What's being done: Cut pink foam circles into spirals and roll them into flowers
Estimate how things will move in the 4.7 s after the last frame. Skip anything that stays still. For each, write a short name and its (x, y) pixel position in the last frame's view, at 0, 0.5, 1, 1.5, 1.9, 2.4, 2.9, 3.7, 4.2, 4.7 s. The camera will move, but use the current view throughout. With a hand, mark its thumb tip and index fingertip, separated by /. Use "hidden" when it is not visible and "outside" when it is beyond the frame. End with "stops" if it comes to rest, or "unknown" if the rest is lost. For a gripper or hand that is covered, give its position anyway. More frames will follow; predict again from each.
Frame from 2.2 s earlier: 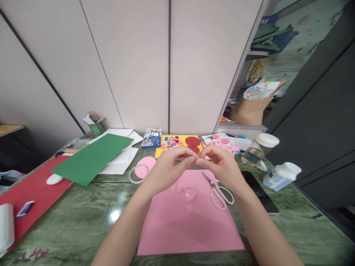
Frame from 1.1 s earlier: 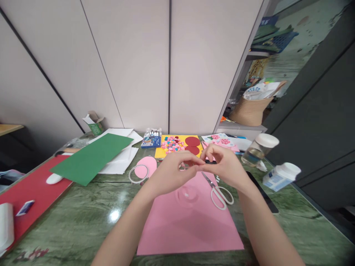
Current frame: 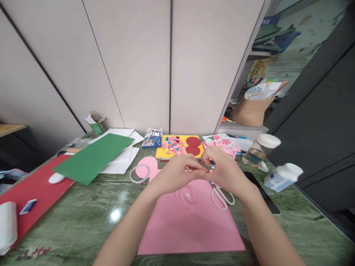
left hand: (206, 173)/(209, 177) (201, 172)/(207, 177) (194, 157)/(195, 152) (193, 152)/(193, 145) (198, 156)/(196, 147) (201, 163)/(201, 152) (202, 164)/(201, 153) (199, 157)/(196, 146) (203, 164)/(202, 152) (201, 159)/(198, 147)
right hand: (201, 169)/(211, 167) (193, 177)/(207, 169) (199, 158)/(199, 157) (204, 156)/(194, 151) (202, 156)/(200, 156) (200, 162)/(201, 164) (199, 162)/(201, 164) (201, 156)/(195, 153) (199, 160)/(203, 163) (201, 158)/(199, 158)

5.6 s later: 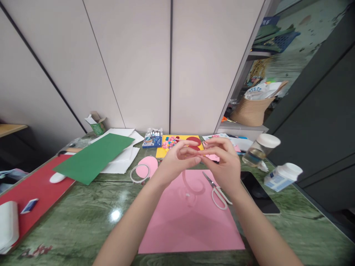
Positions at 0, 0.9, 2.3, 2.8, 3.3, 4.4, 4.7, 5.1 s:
left hand: (201, 159)/(197, 145) (202, 162)/(201, 149) (206, 165)/(204, 151) (200, 158)/(196, 147) (201, 158)/(198, 148) (198, 158)/(196, 147) (199, 155)/(197, 147) (202, 159)/(200, 148)
right hand: (202, 154)/(199, 153) (201, 158)/(202, 160) (199, 160)/(203, 163) (200, 157)/(195, 155) (201, 156)/(200, 157) (199, 157)/(191, 155) (200, 155)/(191, 153) (201, 156)/(200, 157)

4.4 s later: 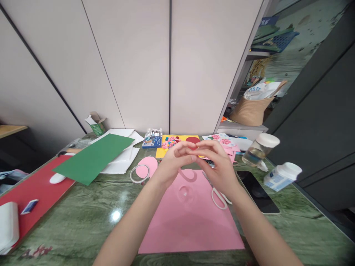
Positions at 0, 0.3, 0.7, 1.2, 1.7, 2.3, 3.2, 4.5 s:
right hand: (198, 157)/(190, 155) (199, 155)/(190, 153) (200, 156)/(199, 157) (200, 157)/(197, 156) (199, 156)/(194, 155) (199, 157)/(199, 158) (202, 154)/(199, 153) (200, 155)/(195, 155)

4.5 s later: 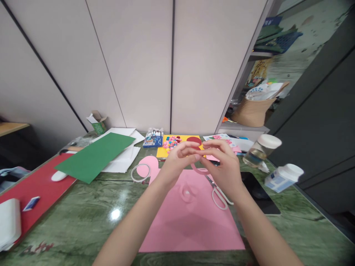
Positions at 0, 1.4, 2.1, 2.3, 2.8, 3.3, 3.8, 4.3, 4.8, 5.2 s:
right hand: (202, 155)/(197, 155) (202, 156)/(194, 155) (204, 158)/(203, 159) (204, 157)/(201, 158) (203, 157)/(193, 154) (205, 155)/(202, 155) (203, 157)/(201, 156) (203, 156)/(192, 153) (203, 157)/(205, 159) (203, 156)/(201, 156)

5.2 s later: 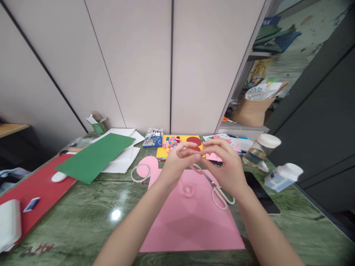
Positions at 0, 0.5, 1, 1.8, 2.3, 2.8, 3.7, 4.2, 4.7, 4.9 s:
right hand: (202, 156)/(200, 156) (204, 155)/(192, 152) (205, 156)/(204, 157) (203, 156)/(193, 154) (203, 157)/(205, 160) (201, 157)/(197, 156) (202, 157)/(204, 159) (201, 156)/(191, 153) (202, 156)/(201, 157) (203, 156)/(205, 160)

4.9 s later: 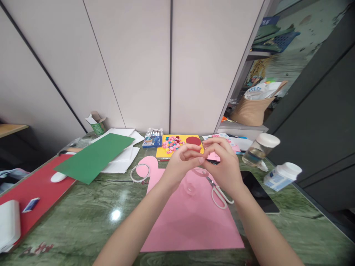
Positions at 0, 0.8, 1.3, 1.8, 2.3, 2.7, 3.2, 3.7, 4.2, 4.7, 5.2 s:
pink foam spiral strip: (190, 185) (186, 184) (191, 184) (185, 180) (192, 181) (194, 179) (187, 180) (199, 176) (191, 174) (198, 179) (197, 175)
left hand: (205, 159)/(200, 150) (200, 154)/(194, 146) (205, 159)/(200, 151) (200, 156)/(196, 147) (205, 159)/(200, 149) (205, 160)/(199, 150) (202, 157)/(197, 148) (207, 160)/(200, 151) (203, 159)/(197, 149) (205, 158)/(198, 149) (203, 158)/(195, 149)
right hand: (202, 156)/(204, 159) (202, 155)/(192, 152) (203, 157)/(205, 159) (201, 156)/(192, 153) (202, 157)/(202, 159) (202, 158)/(204, 159) (202, 157)/(193, 155) (203, 158)/(206, 160) (202, 159)/(194, 156) (204, 156)/(200, 156) (204, 157)/(198, 156)

